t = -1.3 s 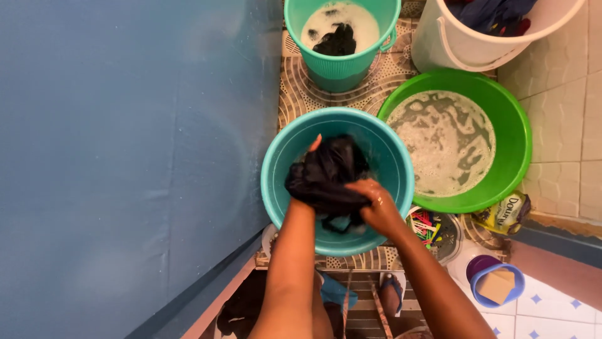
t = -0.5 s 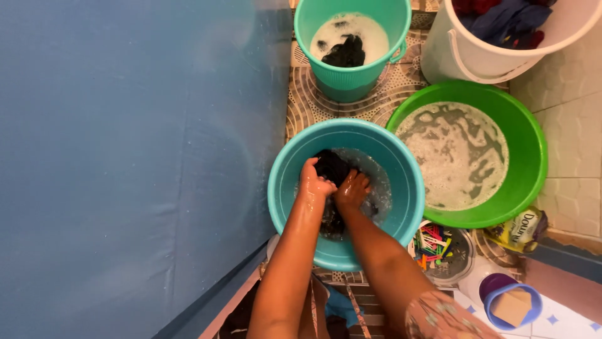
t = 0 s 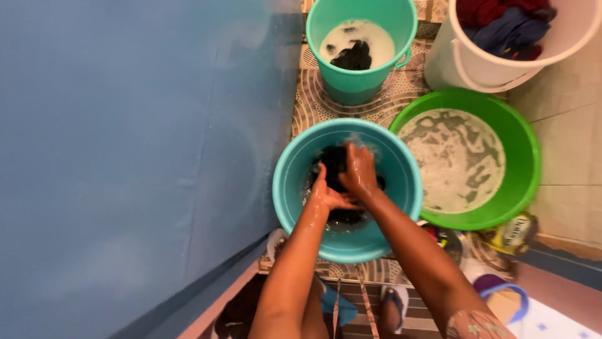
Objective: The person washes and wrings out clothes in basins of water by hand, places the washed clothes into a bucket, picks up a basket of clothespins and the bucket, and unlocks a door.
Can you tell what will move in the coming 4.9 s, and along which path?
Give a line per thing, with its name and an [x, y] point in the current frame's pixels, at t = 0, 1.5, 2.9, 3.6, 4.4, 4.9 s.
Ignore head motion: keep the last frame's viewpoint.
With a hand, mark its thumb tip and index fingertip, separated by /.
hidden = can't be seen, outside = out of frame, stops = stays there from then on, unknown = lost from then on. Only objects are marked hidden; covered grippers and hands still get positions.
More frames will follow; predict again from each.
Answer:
large black garment: [337, 179] [358, 157] [366, 225] [367, 255] [325, 246] [339, 241]
left hand: [319, 160]/[351, 185] [345, 151]/[376, 149] [364, 186]/[387, 187] [366, 221]/[388, 223] [311, 218]/[332, 213] [339, 201]/[361, 198]
right hand: [345, 170]/[346, 144] [372, 228]/[369, 205] [366, 173]/[350, 165] [344, 181]/[343, 181] [341, 207]/[367, 167] [346, 168]/[355, 149]

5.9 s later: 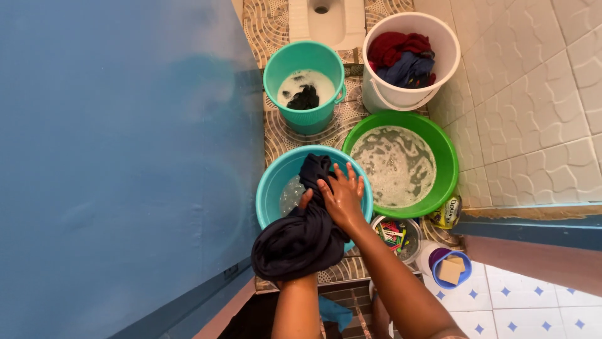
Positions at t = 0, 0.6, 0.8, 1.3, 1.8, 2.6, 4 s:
large black garment: [301, 235] [315, 230] [310, 235] [303, 241] [310, 229] [306, 213] [422, 44]
left hand: [307, 203]/[324, 198] [317, 208]/[332, 203] [313, 210]/[329, 207] [293, 220]/[310, 214] [301, 200]/[317, 196] [306, 173]/[313, 175] [334, 161]/[343, 161]
right hand: [321, 184]/[327, 178] [364, 164]/[325, 144] [340, 165]/[323, 164] [300, 192]/[301, 186] [309, 163]/[316, 162] [340, 196]/[333, 180] [406, 61]/[411, 68]

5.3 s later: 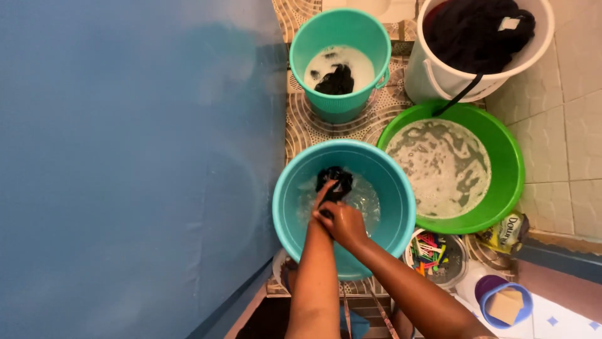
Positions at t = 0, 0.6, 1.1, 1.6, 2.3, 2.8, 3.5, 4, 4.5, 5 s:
small black cloth: [334, 184] [337, 193] [326, 185] [342, 205] [342, 186] [346, 185] [336, 223] [331, 252] [346, 251] [359, 243]
left hand: [332, 182]/[343, 182] [316, 192]/[318, 204] [308, 182]/[332, 181] [325, 178]/[340, 170] [341, 172]/[346, 172] [339, 178]/[351, 174] [356, 191]/[377, 187] [363, 221]/[390, 219] [368, 221]/[363, 216] [384, 221]/[372, 206]
right hand: [318, 217]/[325, 213] [329, 204]/[325, 182] [330, 200]/[326, 178] [359, 204]/[354, 201] [348, 216]/[349, 208] [340, 209]/[330, 205] [383, 175]/[359, 163] [370, 179]/[354, 157] [327, 184]/[332, 199] [381, 173]/[370, 180]

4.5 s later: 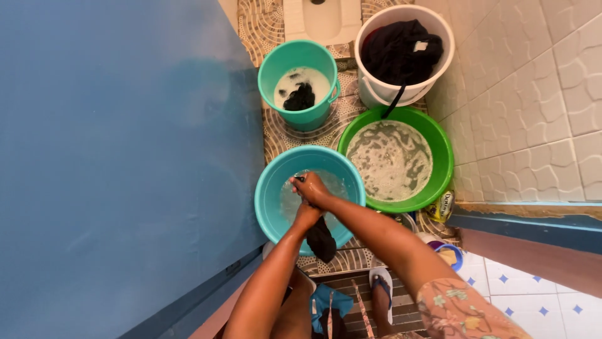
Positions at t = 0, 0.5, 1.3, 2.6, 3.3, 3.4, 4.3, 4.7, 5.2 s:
small black cloth: [317, 231] [327, 224] [424, 84] stops
basket of clothespins: [403, 223] [403, 223] [403, 223] [383, 232] [301, 201] [301, 198] [291, 191] [295, 187] [338, 178]
left hand: [327, 204]/[323, 201] [337, 202]/[329, 192] [398, 127]/[392, 119] [358, 241]/[354, 237] [272, 223]/[267, 222] [272, 221]/[267, 219] [266, 213]/[261, 209] [269, 209]/[264, 205] [332, 211]/[315, 205]
right hand: [290, 179]/[296, 190] [331, 166]/[325, 173] [419, 194]/[417, 189] [414, 234]/[428, 223] [300, 226]/[293, 206] [298, 221]/[290, 191] [286, 192]/[284, 173] [319, 186]/[316, 179] [356, 206]/[368, 184]

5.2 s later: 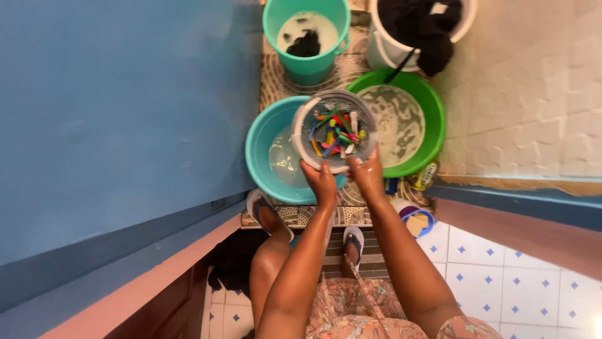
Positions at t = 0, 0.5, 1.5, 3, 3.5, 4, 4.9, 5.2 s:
large black garment: [414, 17] [414, 17] [414, 17] [414, 17] outside outside [413, 168] [417, 228]
basket of clothespins: [335, 132] [402, 172] [379, 70] [377, 35] [369, 35] [343, 32] [343, 81] [392, 162]
white bucket: [420, 28] [420, 28] [420, 28] [420, 11] outside outside [418, 170] [424, 234]
left hand: [325, 163]/[308, 155] [376, 189]/[359, 175] [382, 97]/[361, 102] [383, 61]/[363, 72] [377, 62]/[353, 70] [358, 57]/[335, 68] [338, 122]/[313, 112] [362, 200]/[336, 173]
right hand: [350, 158]/[365, 140] [423, 191]/[426, 175] [435, 63]/[399, 72] [427, 46]/[430, 53] [424, 21]/[427, 22] [424, 15]/[428, 15] [455, 194]/[461, 193] [460, 266]/[466, 262]

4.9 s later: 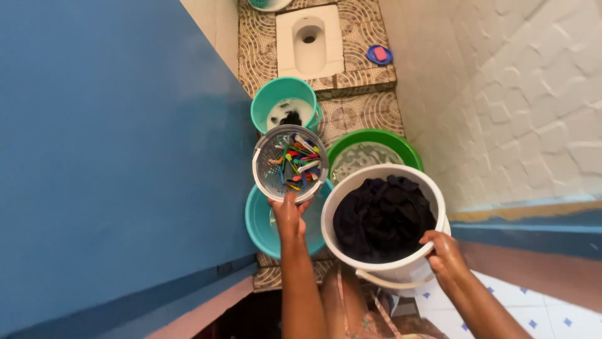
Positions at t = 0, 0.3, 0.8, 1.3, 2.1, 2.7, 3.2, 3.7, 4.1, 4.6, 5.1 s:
large black garment: [383, 219] [392, 278] [405, 322] outside outside outside outside outside outside outside outside
basket of clothespins: [290, 164] [321, 219] [337, 251] [354, 290] [383, 331] outside outside outside outside outside outside
white bucket: [385, 221] [397, 287] [411, 336] outside outside outside outside outside outside outside outside
left hand: [294, 193]/[278, 187] [311, 257]/[292, 236] [318, 282]/[304, 257] [325, 309]/[324, 275] outside/[363, 312] outside outside/[404, 332] outside/[401, 338] outside outside outside
right hand: [422, 240]/[428, 238] [434, 313]/[441, 308] outside outside outside outside outside outside outside outside outside

